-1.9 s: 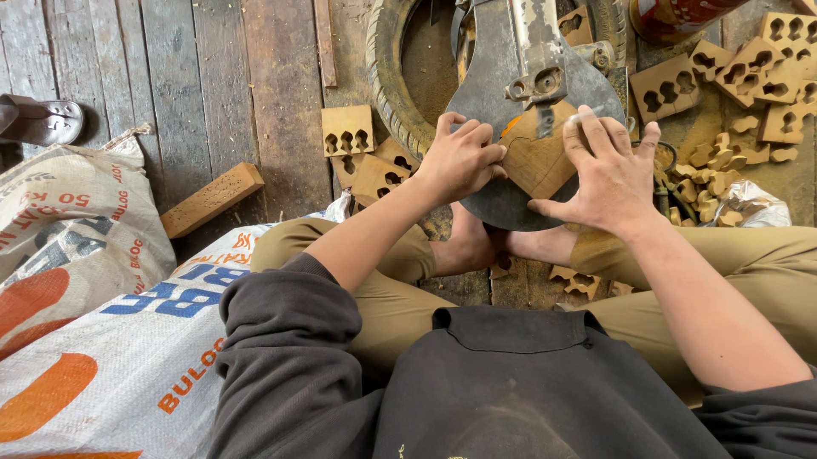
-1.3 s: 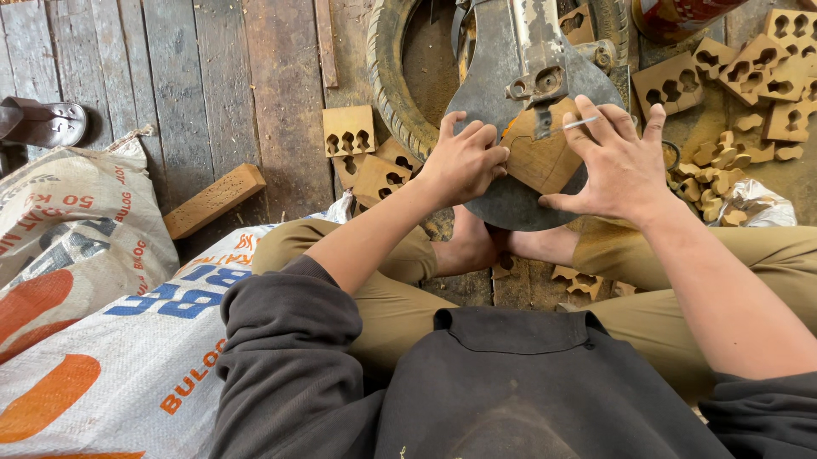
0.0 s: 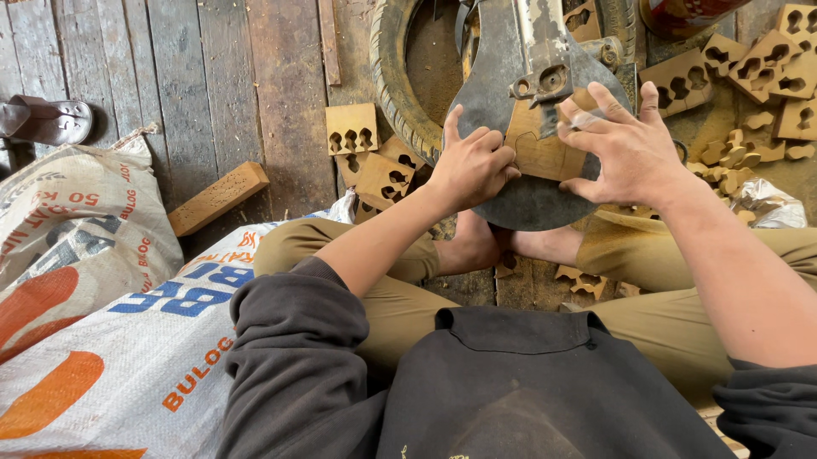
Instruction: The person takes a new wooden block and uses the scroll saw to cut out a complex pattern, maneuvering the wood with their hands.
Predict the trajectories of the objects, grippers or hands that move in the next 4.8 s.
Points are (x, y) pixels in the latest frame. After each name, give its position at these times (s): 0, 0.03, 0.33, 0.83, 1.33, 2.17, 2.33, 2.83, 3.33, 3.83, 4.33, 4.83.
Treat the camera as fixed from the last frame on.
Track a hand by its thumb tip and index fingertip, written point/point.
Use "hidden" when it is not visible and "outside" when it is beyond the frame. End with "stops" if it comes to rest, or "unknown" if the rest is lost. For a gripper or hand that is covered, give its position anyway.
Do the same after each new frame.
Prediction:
square wooden block with traced pattern: (551, 138) (551, 137) (552, 133) (547, 130) (546, 128) (536, 126) (536, 126) (533, 122) (532, 121) (534, 120) (546, 117) (557, 126)
left hand: (516, 167)/(499, 163) (516, 167)/(499, 163) (520, 167)/(502, 161) (513, 185)/(527, 101) (520, 186)/(524, 104) (527, 181)/(510, 102) (529, 179)/(510, 98) (532, 179)/(504, 102) (533, 175)/(505, 98) (529, 174)/(511, 102) (514, 171)/(528, 102) (509, 161)/(539, 102)
right hand: (565, 188)/(561, 133) (565, 188)/(561, 133) (550, 194)/(557, 130) (548, 179)/(561, 140) (554, 172)/(564, 138) (561, 160)/(563, 142) (563, 158)/(562, 139) (565, 153)/(561, 138) (563, 150)/(564, 137) (566, 148)/(564, 135) (563, 164)/(571, 145) (562, 186)/(571, 158)

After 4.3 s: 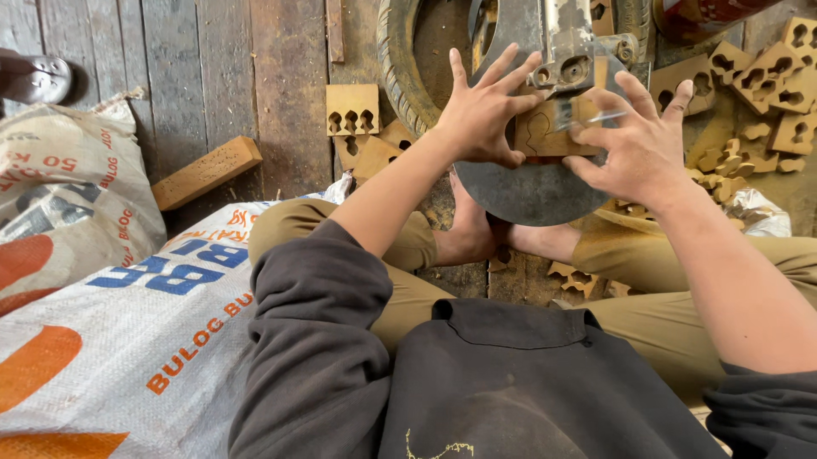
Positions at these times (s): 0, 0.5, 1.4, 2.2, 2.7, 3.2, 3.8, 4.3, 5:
square wooden block with traced pattern: (557, 112) (568, 122) (572, 123) (573, 122) (574, 119) (574, 117) (568, 108) (537, 107) (525, 109)
left hand: (521, 164)/(541, 95) (517, 154)/(552, 96) (518, 152)/(535, 95) (522, 150)/(535, 80) (526, 151)/(534, 81) (526, 151)/(544, 72) (524, 150)/(539, 79) (520, 145)/(511, 103) (522, 150)/(496, 116)
right hand: (569, 161)/(578, 143) (567, 184)/(577, 156) (561, 177)/(575, 150) (560, 176)/(574, 150) (560, 175)/(573, 147) (563, 173)/(573, 145) (570, 159)/(575, 144) (566, 138)/(567, 135) (571, 117)/(583, 94)

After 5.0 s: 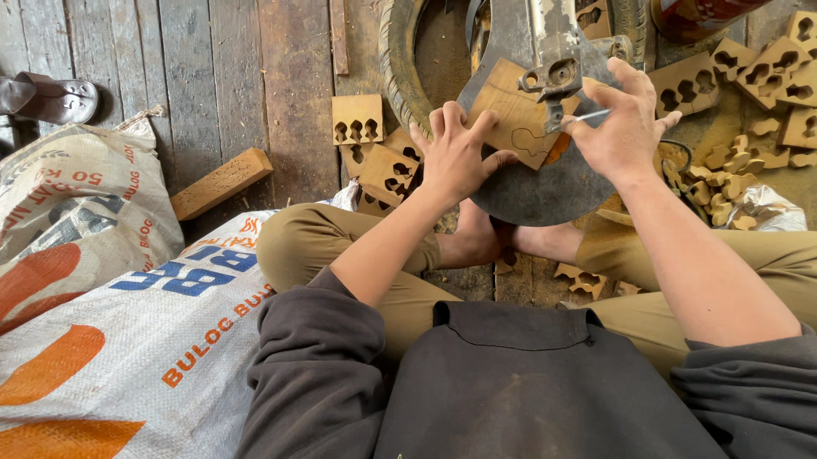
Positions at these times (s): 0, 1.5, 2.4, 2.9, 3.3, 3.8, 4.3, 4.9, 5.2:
square wooden block with traced pattern: (520, 113) (514, 110) (511, 104) (512, 102) (513, 99) (547, 87) (561, 63) (602, 47) (616, 66)
left hand: (518, 153)/(492, 121) (517, 149)/(522, 127) (516, 142)/(521, 122) (514, 139)/(520, 121) (513, 137)/(520, 118) (502, 120)/(533, 106) (512, 83)/(527, 18) (501, 112)/(512, 67) (510, 103)/(512, 59)
right hand: (565, 120)/(576, 97) (569, 111)/(577, 101) (561, 102)/(576, 93) (567, 102)/(578, 89) (567, 104)/(576, 98) (570, 119)/(571, 120) (563, 111)/(580, 103) (621, 19)/outside (651, 53)/(667, 30)

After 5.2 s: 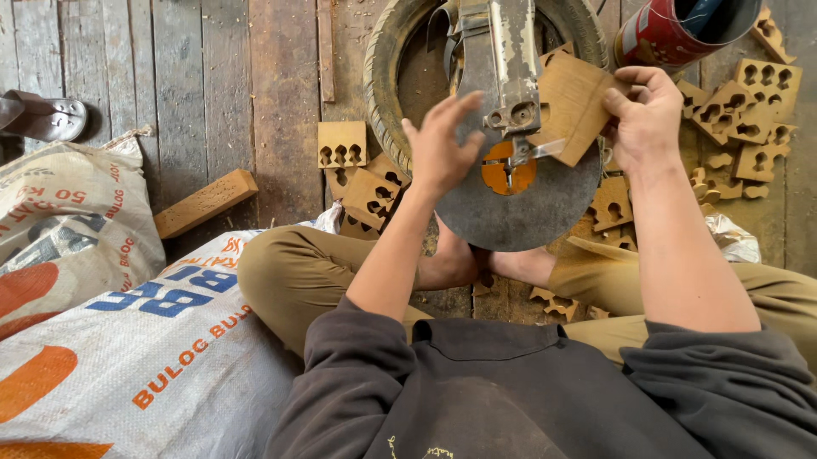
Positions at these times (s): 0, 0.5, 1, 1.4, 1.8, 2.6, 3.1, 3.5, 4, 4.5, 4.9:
square wooden block with traced pattern: (571, 108) (567, 182) (575, 184) (631, 162) (576, 143) (587, 140) (587, 140) (587, 140) (574, 164) (545, 231) (540, 257)
small curvy wooden cut-out piece: hidden (535, 193) (535, 199) (534, 204) (530, 231) (577, 239) hidden hidden hidden hidden hidden
left hand: (482, 135)/(483, 95) (511, 237)/(532, 210) (520, 236)/(506, 217) (528, 218)/(528, 198) (525, 247)/(522, 220) (567, 269)/(554, 248) (491, 230)/(479, 211) (468, 201)/(474, 187) (471, 223)/(465, 205) (534, 273)/(544, 227) (512, 240)/(510, 241)
right hand: (608, 95)/(620, 75) (602, 171)/(606, 146) (615, 165)/(630, 145) (677, 159)/(699, 139) (593, 114)/(611, 102) (572, 245)/(564, 222) (736, 210)/(751, 179) (726, 160)/(748, 111) (560, 200)/(568, 153) (577, 237)/(542, 197) (527, 305)/(527, 235)

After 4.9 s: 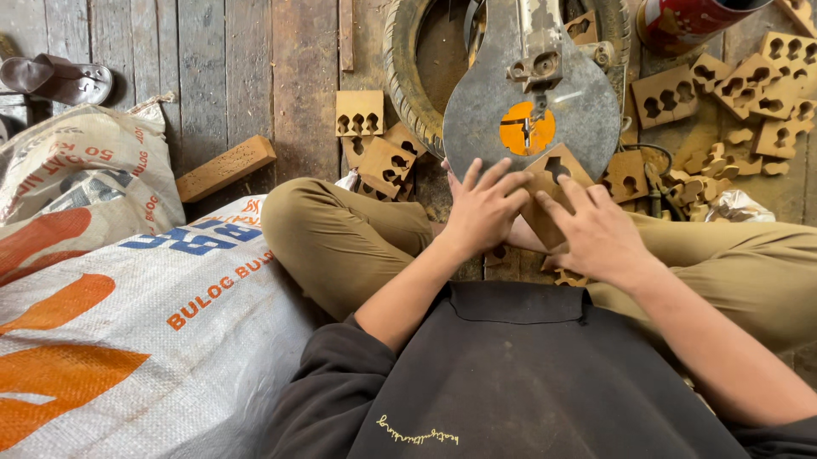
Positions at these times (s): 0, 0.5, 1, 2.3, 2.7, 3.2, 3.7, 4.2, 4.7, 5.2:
square wooden block with traced pattern: (554, 194) (544, 208) (529, 206) (529, 174) (527, 173) (525, 170) (520, 169) stops
left hand: (523, 203)/(521, 204) (519, 255)/(524, 169) (514, 247)/(521, 171) (502, 218)/(506, 138) (501, 218)/(519, 144) (499, 216)/(517, 145) (499, 214)/(516, 144) (502, 215)/(516, 145) (504, 215)/(516, 146) (497, 209)/(516, 141)
right hand: (536, 267)/(538, 199) (515, 242)/(542, 186) (539, 243)/(542, 176) (546, 218)/(538, 155) (547, 218)/(537, 155) (544, 217)/(536, 153) (545, 216)/(537, 153) (547, 216)/(538, 151) (547, 216)/(539, 151) (539, 213)/(538, 149)

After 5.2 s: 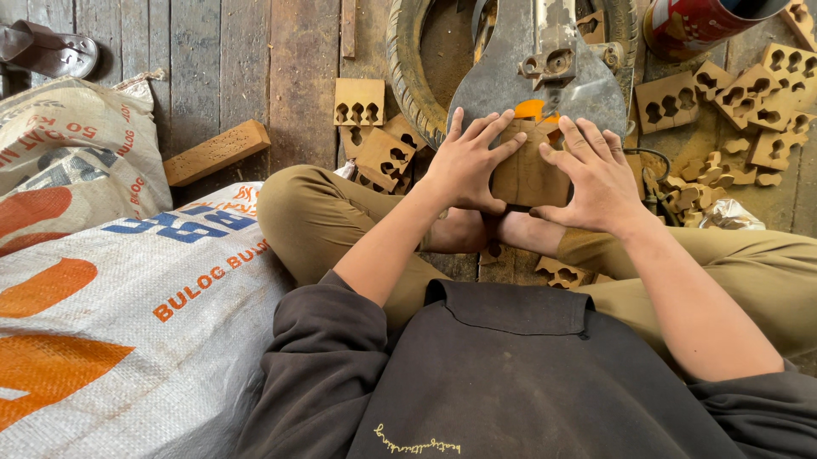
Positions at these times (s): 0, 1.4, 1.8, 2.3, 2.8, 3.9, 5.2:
square wooden block with traced pattern: (531, 163) (513, 154) (511, 152) (510, 150) (510, 148) (512, 146) (547, 157)
left hand: (500, 207)/(524, 139) (470, 185)/(525, 127) (465, 179)/(526, 124) (465, 176)/(525, 122) (466, 178)/(526, 119) (475, 177)/(525, 117) (539, 216)/(518, 140)
right hand: (541, 213)/(545, 148) (486, 201)/(537, 150) (481, 193)/(536, 148) (481, 191)/(534, 147) (482, 191)/(535, 144) (487, 193)/(535, 139) (568, 197)/(562, 166)

